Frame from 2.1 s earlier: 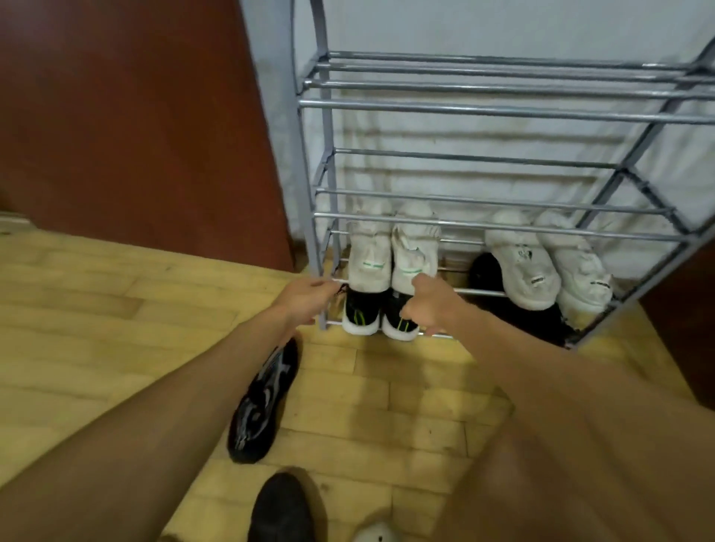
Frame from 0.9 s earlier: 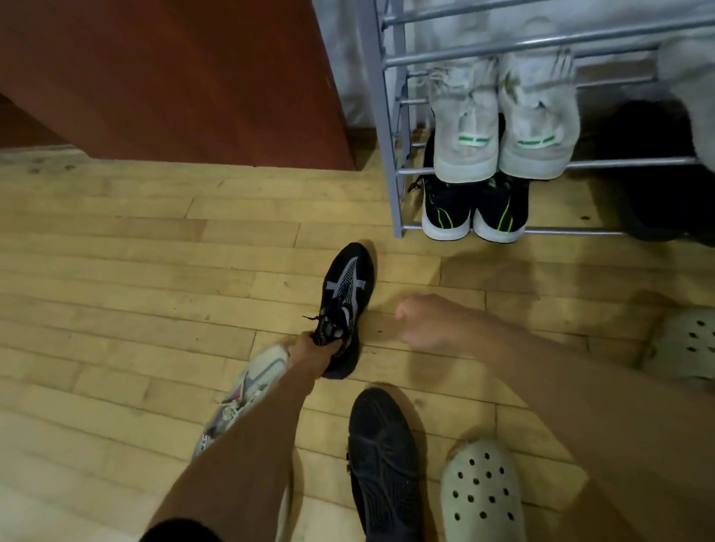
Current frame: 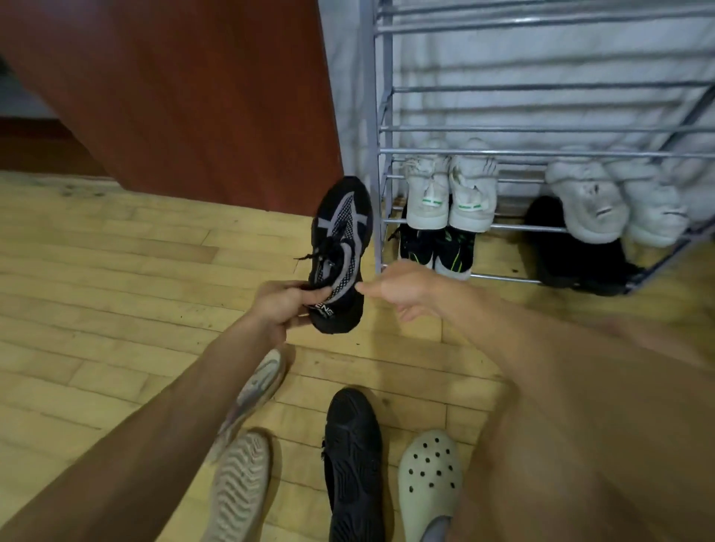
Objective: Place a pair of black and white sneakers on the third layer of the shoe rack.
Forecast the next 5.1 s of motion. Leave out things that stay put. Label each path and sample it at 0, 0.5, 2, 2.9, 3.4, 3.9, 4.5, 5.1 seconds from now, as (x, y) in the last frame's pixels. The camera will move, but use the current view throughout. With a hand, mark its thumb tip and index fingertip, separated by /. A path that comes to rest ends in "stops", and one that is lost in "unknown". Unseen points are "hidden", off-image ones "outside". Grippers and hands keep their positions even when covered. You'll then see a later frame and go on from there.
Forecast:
black and white sneaker: (338, 255) (595, 87) outside outside outside (705, 209) (622, 116) (623, 124)
black and white sneaker: hidden hidden outside outside outside outside (711, 122) (708, 118)
left hand: (334, 295)/(328, 289) (589, 204)/(573, 178) outside outside outside outside (674, 114)/(648, 120) (688, 97)/(654, 119)
right hand: (354, 285)/(377, 278) (667, 163)/(650, 165) outside outside outside outside outside outside

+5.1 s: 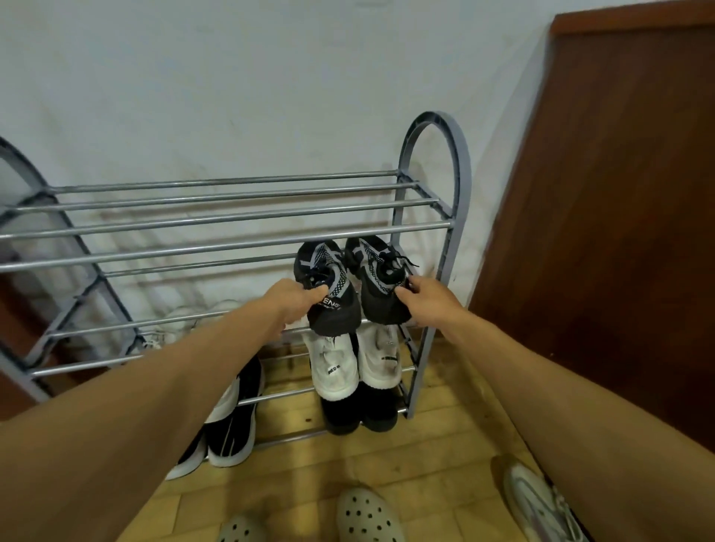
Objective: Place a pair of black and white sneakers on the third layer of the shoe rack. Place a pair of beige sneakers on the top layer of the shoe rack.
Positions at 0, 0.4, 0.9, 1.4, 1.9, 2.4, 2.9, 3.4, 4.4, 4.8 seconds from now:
beige sneaker with gray and pink pattern: (543, 508) (543, 508) (543, 508) (543, 508) outside (486, 451) (364, 227) outside outside outside
left hand: (329, 286)/(321, 299) (417, 368)/(418, 365) outside outside outside outside/(488, 537) outside/(290, 441) outside outside outside
right hand: (397, 285)/(396, 290) (475, 397)/(463, 381) outside outside outside outside (327, 533)/(327, 442) outside outside outside

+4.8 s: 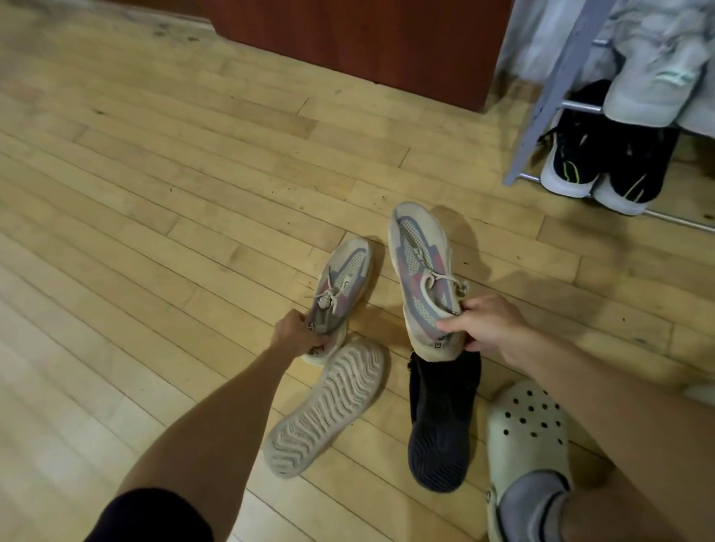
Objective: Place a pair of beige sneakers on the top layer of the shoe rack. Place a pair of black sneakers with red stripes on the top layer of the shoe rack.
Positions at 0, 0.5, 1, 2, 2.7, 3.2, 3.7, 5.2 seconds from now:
beige sneaker with gray and pink pattern: (426, 280) (482, 210) outside outside outside stops
beige sneaker with gray and pink pattern: (336, 295) (367, 243) outside outside outside stops
black sneaker with red stripes: (442, 419) (442, 419) (442, 419) (442, 419) (442, 419) (442, 419) (453, 406) (482, 393)
left hand: (329, 339)/(305, 325) (367, 286)/(346, 290) (706, 128)/(687, 121) outside (626, 106)/(602, 109) (429, 392)/(423, 387) (447, 434)/(421, 411) (450, 414)/(447, 418)
right hand: (433, 326)/(440, 312) (494, 265)/(505, 249) outside outside outside (489, 298)/(488, 292) (501, 306)/(490, 304) (552, 327)/(532, 324)

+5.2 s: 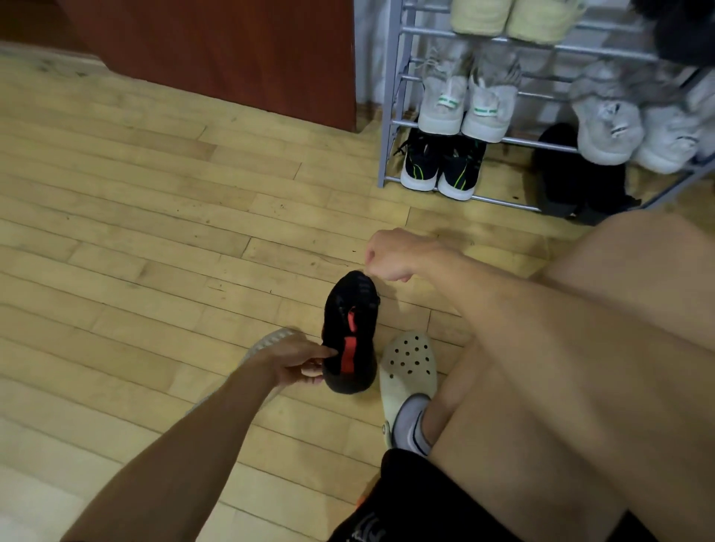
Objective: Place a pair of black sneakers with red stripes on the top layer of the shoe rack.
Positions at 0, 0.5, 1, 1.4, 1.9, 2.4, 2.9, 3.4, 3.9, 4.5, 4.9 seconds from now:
black sneaker with red stripes: (350, 332) (310, 138) outside outside (708, 447) outside (714, 371) (705, 396) (710, 391) outside outside
left hand: (336, 360)/(334, 363) (306, 186)/(318, 183) outside outside (700, 487)/(676, 439) outside/(700, 415) (709, 414)/(680, 386) (685, 429)/(670, 404) (705, 426)/(669, 396) outside outside
right hand: (380, 269)/(374, 273) (314, 184)/(329, 175) outside outside outside/(710, 537) outside outside (700, 535)/outside outside/(686, 539) outside outside

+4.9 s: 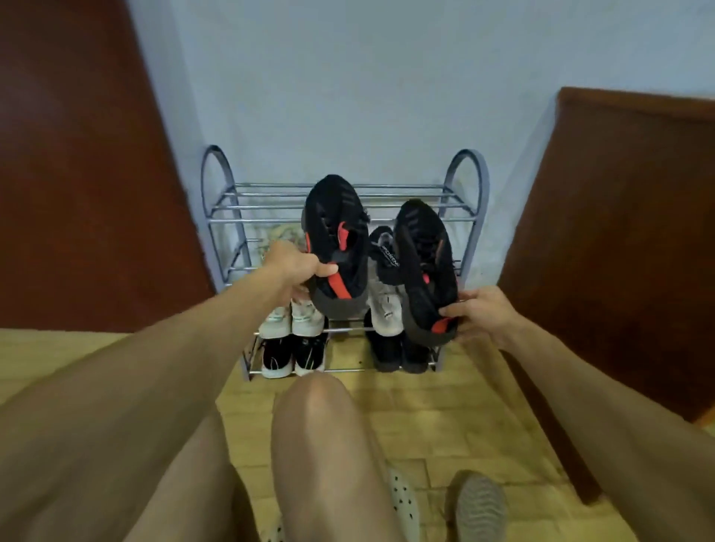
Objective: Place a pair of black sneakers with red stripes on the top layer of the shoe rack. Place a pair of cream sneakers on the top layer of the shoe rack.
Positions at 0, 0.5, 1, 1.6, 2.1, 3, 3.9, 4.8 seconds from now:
black sneaker with red stripes: (336, 246) (380, 187) (396, 192) stops
black sneaker with red stripes: (427, 272) (428, 183) (436, 190) stops
cream sneaker with lime accent: (480, 510) (480, 510) (480, 510) (480, 510) (480, 510) (483, 511) (483, 491) (168, 273)
left hand: (338, 271)/(329, 264) (381, 199)/(375, 195) (401, 191)/(390, 193) (470, 270)/(456, 262) (472, 476)/(469, 477) (469, 489)/(463, 482) (469, 478)/(472, 478) (193, 330)/(190, 321)
right hand: (443, 317)/(440, 306) (439, 202)/(439, 198) (450, 191)/(446, 196) (496, 291)/(492, 289) (499, 504)/(512, 504) outside (473, 536)/outside (211, 314)/(224, 290)

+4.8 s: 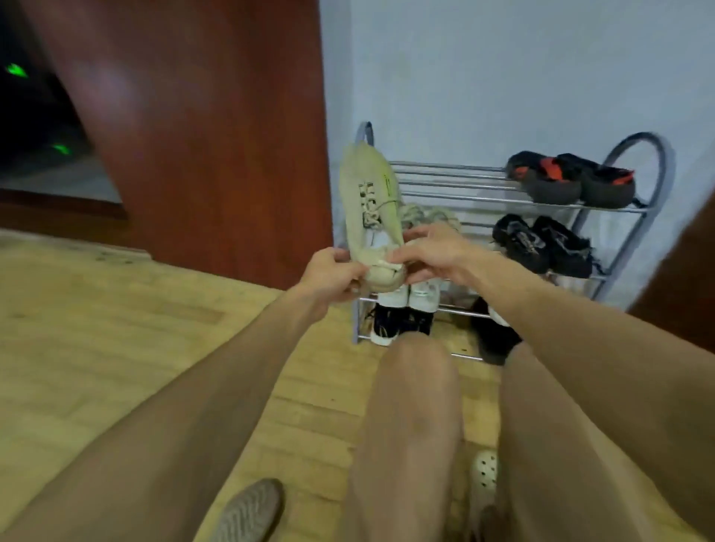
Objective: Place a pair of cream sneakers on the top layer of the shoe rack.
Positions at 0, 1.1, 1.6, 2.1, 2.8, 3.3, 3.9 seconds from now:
cream sneaker with lime accent: (372, 217) (270, 388) (269, 398) (295, 398) (295, 387) (371, 225) (473, 142)
cream sneaker with lime accent: (248, 513) outside (218, 508) (257, 509) (249, 442) (302, 233) (444, 126)
left hand: (368, 273)/(365, 265) outside/(221, 522) (231, 506)/(220, 492) (251, 540)/(227, 529) (255, 478)/(246, 479) (305, 274)/(303, 268) (418, 158)/(408, 156)
right hand: (385, 262)/(392, 245) (299, 424)/(306, 411) (296, 432)/(305, 416) (322, 436)/(331, 420) (326, 416)/(331, 398) (385, 271)/(393, 248) (472, 168)/(476, 170)

